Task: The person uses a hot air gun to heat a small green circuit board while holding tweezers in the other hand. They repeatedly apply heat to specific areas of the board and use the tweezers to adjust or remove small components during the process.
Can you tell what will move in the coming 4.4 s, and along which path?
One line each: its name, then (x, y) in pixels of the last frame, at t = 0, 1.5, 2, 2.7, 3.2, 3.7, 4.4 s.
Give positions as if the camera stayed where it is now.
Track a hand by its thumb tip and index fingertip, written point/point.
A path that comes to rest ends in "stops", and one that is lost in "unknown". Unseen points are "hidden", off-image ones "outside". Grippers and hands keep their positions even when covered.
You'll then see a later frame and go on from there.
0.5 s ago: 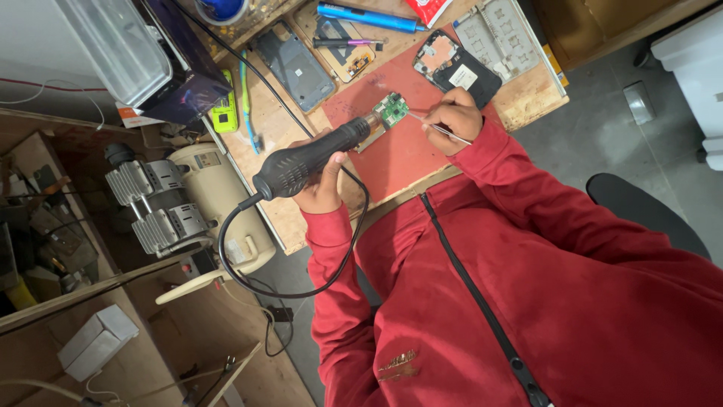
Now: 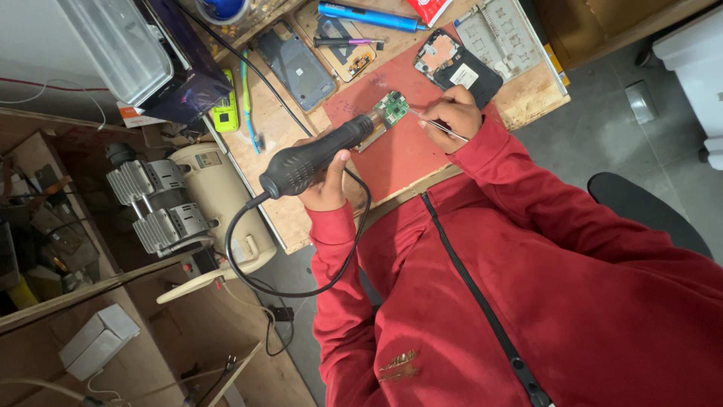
black hot air gun: (316, 156) (320, 155) (317, 158) (317, 156) (315, 157) (312, 157) (246, 214)
left hand: (347, 153)/(319, 141) (349, 152)/(323, 139) (348, 153)/(320, 141) (345, 151)/(319, 140) (344, 152)/(315, 140) (338, 151)/(305, 139) (241, 263)/(223, 233)

